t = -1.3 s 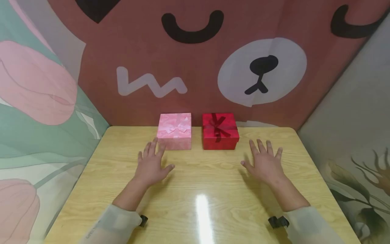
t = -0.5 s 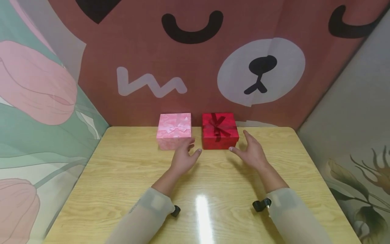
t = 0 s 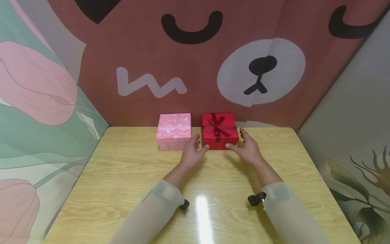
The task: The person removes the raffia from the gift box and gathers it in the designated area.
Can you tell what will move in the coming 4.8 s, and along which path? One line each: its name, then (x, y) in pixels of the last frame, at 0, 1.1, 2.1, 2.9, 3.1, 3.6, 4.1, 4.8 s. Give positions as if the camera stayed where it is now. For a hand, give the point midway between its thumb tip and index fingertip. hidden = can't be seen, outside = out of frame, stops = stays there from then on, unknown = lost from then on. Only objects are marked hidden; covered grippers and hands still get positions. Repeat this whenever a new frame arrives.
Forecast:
red gift box lid with ribbon bow: (219, 127) (220, 127) (219, 131) (218, 136) (217, 138) (216, 143) (215, 147) (214, 154)
red gift box base: (219, 144) (220, 145) (219, 149) (218, 155) (217, 157) (215, 162) (214, 168) (212, 175)
left hand: (205, 139) (207, 135) (207, 139) (205, 145) (205, 147) (203, 152) (202, 158) (200, 165)
right hand: (236, 136) (232, 132) (232, 138) (231, 144) (231, 145) (229, 151) (229, 156) (228, 163)

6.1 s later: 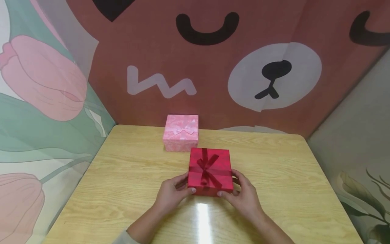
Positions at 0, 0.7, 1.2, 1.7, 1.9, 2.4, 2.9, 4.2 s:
red gift box lid with ribbon bow: (210, 169) (209, 169) (209, 166) (209, 161) (207, 160) (201, 157) (190, 155) (159, 160)
left hand: (194, 181) (193, 181) (193, 179) (191, 174) (190, 174) (183, 172) (172, 170) (139, 170)
right hand: (226, 181) (226, 181) (226, 179) (225, 174) (224, 173) (219, 170) (209, 168) (182, 174)

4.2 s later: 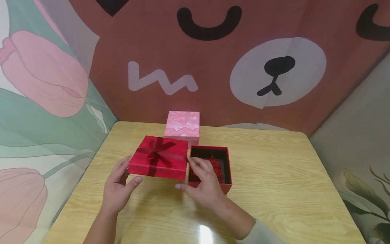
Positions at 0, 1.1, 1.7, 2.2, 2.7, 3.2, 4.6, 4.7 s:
red gift box lid with ribbon bow: (160, 157) (144, 158) (146, 161) (147, 164) stops
left hand: (140, 167) (125, 169) (124, 169) (126, 172) (129, 177) (130, 176) (133, 173) (133, 173)
right hand: (183, 171) (167, 173) (162, 177) (162, 178) (162, 175) stops

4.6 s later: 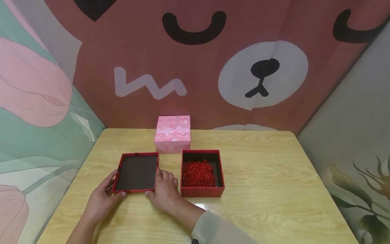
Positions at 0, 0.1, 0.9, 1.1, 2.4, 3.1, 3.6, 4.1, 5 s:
left hand: (123, 181) (123, 181) (123, 180) (123, 179) (141, 173) (161, 173) (176, 176) (187, 177) (189, 175)
right hand: (153, 180) (153, 179) (154, 177) (154, 176) (156, 169) (176, 165) (189, 166) (195, 166) (196, 169)

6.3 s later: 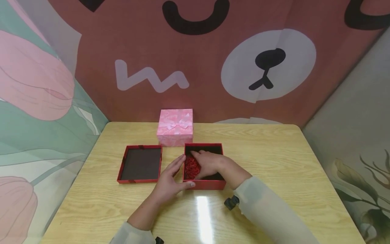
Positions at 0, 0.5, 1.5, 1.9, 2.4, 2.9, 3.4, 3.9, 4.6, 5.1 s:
bunch of red raffia: (193, 167) (192, 169) (193, 172) (194, 171) (202, 168) (205, 165) (214, 162) (229, 160) (242, 159) (248, 161)
right hand: (192, 166) (189, 170) (194, 178) (195, 176) (197, 170) (201, 164) (210, 160) (225, 158) (239, 155) (246, 156)

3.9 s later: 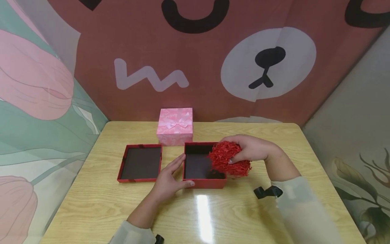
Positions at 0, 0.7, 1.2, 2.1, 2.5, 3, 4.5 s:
bunch of red raffia: (229, 159) (242, 158) (248, 160) (262, 166) (261, 167) (260, 167) (257, 167)
right hand: (225, 157) (239, 154) (246, 155) (264, 159) (263, 160) (262, 158) (248, 156)

